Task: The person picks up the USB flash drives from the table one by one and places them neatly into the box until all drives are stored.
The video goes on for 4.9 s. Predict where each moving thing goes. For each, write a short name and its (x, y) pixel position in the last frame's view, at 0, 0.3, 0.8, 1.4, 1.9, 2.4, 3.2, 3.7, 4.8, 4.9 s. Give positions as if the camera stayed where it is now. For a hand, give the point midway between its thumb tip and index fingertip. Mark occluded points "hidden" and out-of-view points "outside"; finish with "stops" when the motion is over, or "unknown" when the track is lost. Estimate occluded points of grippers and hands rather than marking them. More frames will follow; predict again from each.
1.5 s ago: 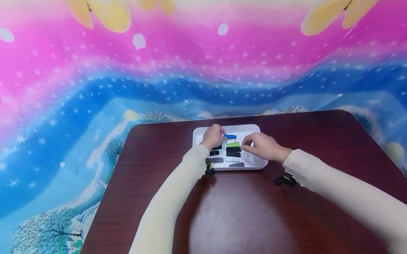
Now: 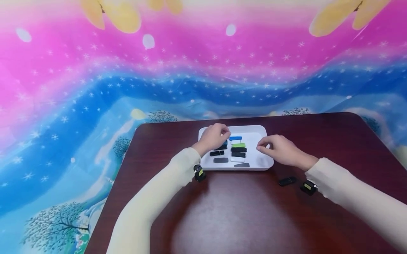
black USB flash drive: (287, 181) (287, 181) (287, 181) (287, 181) (287, 181) (288, 182) (289, 180) (290, 179) (295, 162) (294, 160)
left hand: (232, 133) (235, 137) (243, 144) (255, 157) (266, 169) (269, 177) (271, 183) (273, 181) (270, 172) (269, 171)
right hand: (260, 149) (266, 151) (277, 156) (294, 165) (298, 176) (298, 179) (299, 181) (300, 179) (305, 164) (305, 162)

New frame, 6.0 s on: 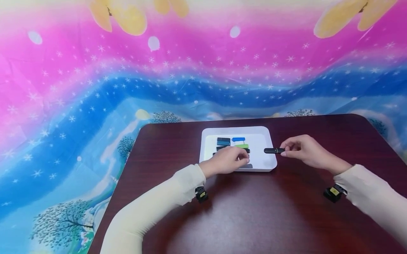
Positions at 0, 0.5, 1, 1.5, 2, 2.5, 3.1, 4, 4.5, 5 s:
black USB flash drive: (274, 150) (264, 146) (256, 142) stops
left hand: (252, 161) (245, 156) (240, 153) (240, 153) (239, 154) (240, 154) (239, 152) (234, 154) (230, 156) (218, 154)
right hand: (285, 153) (275, 148) (265, 143) (262, 140) (262, 139) (259, 138) (260, 138) (256, 145) (252, 150) (245, 157)

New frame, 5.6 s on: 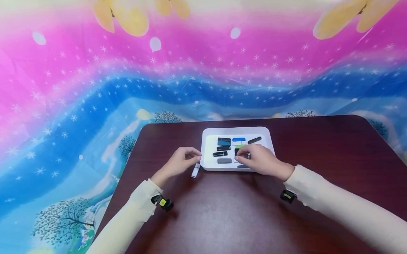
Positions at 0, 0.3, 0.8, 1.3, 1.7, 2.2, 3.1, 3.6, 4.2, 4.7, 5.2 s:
white USB flash drive: (195, 170) (195, 170) (195, 170) (196, 169) (195, 169) (194, 168) (190, 165) (187, 159) (188, 150) (192, 146) (199, 143)
left hand: (203, 158) (195, 165) (194, 173) (195, 176) (194, 174) (193, 173) (187, 169) (184, 163) (186, 154) (188, 150) (197, 147)
right hand: (238, 160) (232, 163) (223, 167) (222, 166) (221, 166) (219, 166) (218, 165) (218, 162) (221, 159) (224, 155) (229, 153)

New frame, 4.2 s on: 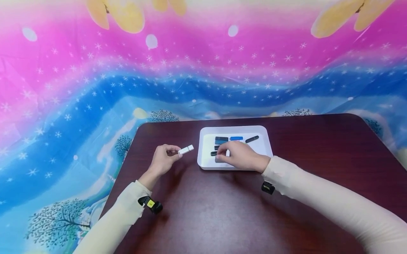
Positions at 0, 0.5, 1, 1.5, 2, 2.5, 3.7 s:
white USB flash drive: (186, 150) (189, 145) (197, 142) (205, 140) (212, 139) (229, 141) (250, 147)
left hand: (183, 154) (186, 149) (194, 146) (202, 143) (213, 141) (227, 142) (250, 148)
right hand: (218, 158) (222, 155) (227, 153) (236, 148) (246, 144) (252, 142) (254, 139)

